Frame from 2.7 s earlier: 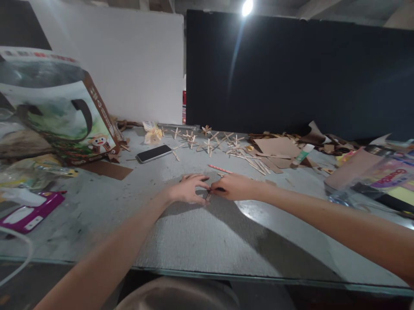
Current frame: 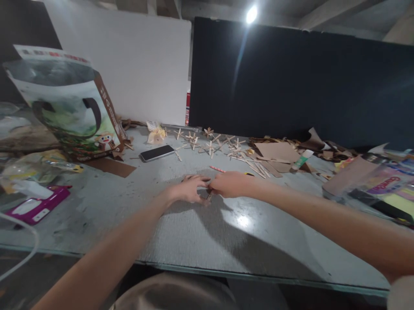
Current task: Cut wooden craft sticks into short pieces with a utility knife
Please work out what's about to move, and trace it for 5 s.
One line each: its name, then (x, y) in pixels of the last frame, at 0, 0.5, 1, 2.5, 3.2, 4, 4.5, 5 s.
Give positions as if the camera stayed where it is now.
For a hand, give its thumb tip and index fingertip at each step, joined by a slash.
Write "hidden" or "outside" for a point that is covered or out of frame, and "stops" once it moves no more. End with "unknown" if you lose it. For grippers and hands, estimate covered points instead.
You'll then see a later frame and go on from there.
yellow and black utility knife: (232, 180) (231, 180) (230, 181) (235, 187) (235, 186) (235, 183) (237, 183) (234, 196)
wooden craft stick: (210, 195) (209, 195) (209, 197) (206, 199) (208, 200) (209, 198) (213, 202) (219, 193)
left hand: (208, 206)/(212, 193) (208, 206)/(214, 193) (208, 207)/(215, 191) (192, 193)/(200, 200) (190, 195)/(201, 203) (197, 189)/(204, 195) (204, 199)/(204, 202) (215, 192)/(216, 194)
right hand: (215, 191)/(214, 192) (218, 193)/(214, 194) (216, 194)/(211, 192) (218, 198)/(216, 198) (218, 198)/(217, 200) (220, 196)/(219, 199) (225, 183)/(224, 184) (219, 193)/(223, 193)

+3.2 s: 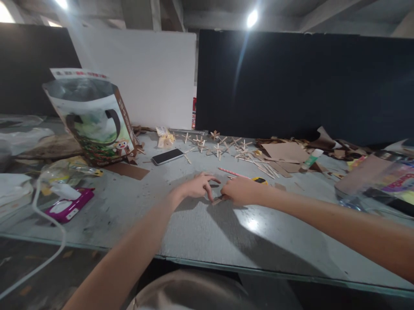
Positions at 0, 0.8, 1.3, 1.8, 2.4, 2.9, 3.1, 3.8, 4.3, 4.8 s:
yellow and black utility knife: (245, 186) (245, 183) (247, 183) (244, 195) (255, 180) (251, 188) stops
wooden craft stick: (219, 200) (219, 198) (224, 201) (229, 193) (227, 179) (228, 170) (227, 170) (231, 171) (227, 176) (228, 174)
left hand: (201, 195)/(212, 203) (208, 189)/(215, 195) (215, 199)/(216, 201) (225, 191)/(226, 194) (226, 180)/(225, 183) (234, 173)/(230, 174) (235, 174)/(228, 176) (236, 175)/(228, 180) (233, 174)/(227, 180) (233, 169)/(230, 177)
right hand: (229, 197)/(228, 200) (231, 196)/(230, 199) (235, 183)/(234, 184) (229, 193)/(233, 193) (244, 173)/(242, 172) (241, 178)/(235, 178) (240, 180)/(232, 178) (239, 180)/(230, 178) (239, 177)/(236, 176) (238, 174)/(236, 180)

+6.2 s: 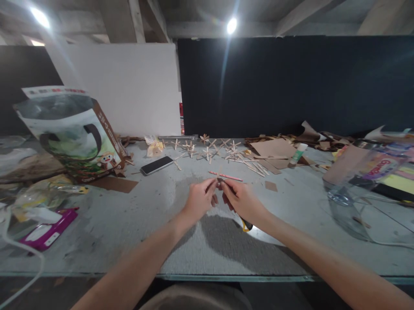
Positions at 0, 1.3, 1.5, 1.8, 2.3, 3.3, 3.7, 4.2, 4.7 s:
yellow and black utility knife: (237, 210) (234, 212) (236, 211) (236, 211) (234, 213) (240, 197) (239, 197) (244, 196) (244, 195)
left hand: (220, 180)/(223, 187) (221, 179)/(220, 192) (221, 179)/(222, 190) (221, 180)/(222, 191) (221, 181)/(219, 196) (224, 180)/(215, 181) (226, 186)/(216, 187) (221, 178)/(214, 181) (224, 183)/(219, 188)
right hand: (221, 184)/(224, 196) (219, 182)/(223, 198) (219, 183)/(223, 198) (220, 185)/(223, 197) (217, 185)/(222, 200) (220, 178)/(223, 183) (218, 182)/(222, 187) (224, 175)/(230, 183) (224, 175)/(228, 181)

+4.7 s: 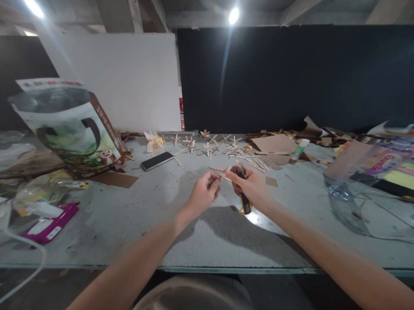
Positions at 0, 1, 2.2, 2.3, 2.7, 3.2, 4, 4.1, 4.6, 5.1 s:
yellow and black utility knife: (244, 190) (241, 200) (239, 208) (239, 207) (239, 204) (239, 203) (243, 200) (243, 201) (242, 198) (240, 204)
right hand: (225, 170)/(228, 176) (223, 177)/(226, 191) (219, 178)/(222, 189) (220, 178)/(222, 187) (221, 176)/(226, 193) (220, 178)/(224, 193) (224, 176)/(228, 192) (224, 176)/(229, 191) (224, 177)/(226, 189) (220, 177)/(224, 191)

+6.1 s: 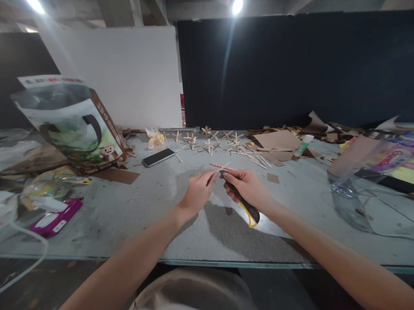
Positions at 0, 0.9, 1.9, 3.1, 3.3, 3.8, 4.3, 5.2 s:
yellow and black utility knife: (242, 201) (242, 189) (236, 186) (237, 185) (239, 185) (240, 182) (233, 182) (232, 186)
wooden craft stick: (220, 170) (217, 169) (211, 164) (216, 166) (215, 166) (213, 172) (204, 163) (215, 165)
left hand: (217, 175)/(220, 175) (219, 169)/(219, 174) (215, 167)/(211, 173) (216, 170)/(217, 179) (215, 169)/(216, 179) (222, 172)/(218, 181) (213, 164)/(211, 174) (214, 169)/(217, 176)
right hand: (220, 175)/(221, 183) (221, 170)/(223, 175) (222, 176)/(227, 177) (226, 174)/(218, 174) (227, 173)/(220, 170) (225, 171)/(230, 181) (225, 172)/(228, 175) (227, 176)/(218, 173)

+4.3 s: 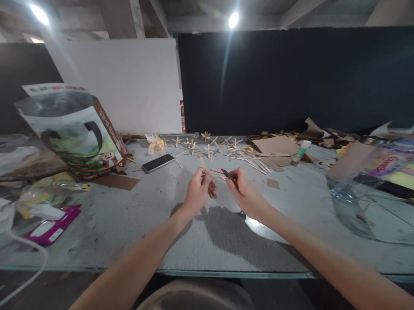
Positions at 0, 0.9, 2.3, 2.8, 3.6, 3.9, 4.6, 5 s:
yellow and black utility knife: (234, 188) (233, 192) (233, 199) (232, 202) stops
wooden craft stick: (205, 169) (216, 171) stops
left hand: (214, 170)/(212, 180) (215, 175)/(218, 182) (212, 180)/(215, 189) (213, 179)/(216, 189) (213, 178)/(214, 191) (214, 178)/(214, 190) (216, 175)/(216, 187) (214, 176)/(216, 185)
right hand: (226, 178)/(228, 181) (228, 182)/(218, 179) (219, 183)/(224, 194) stops

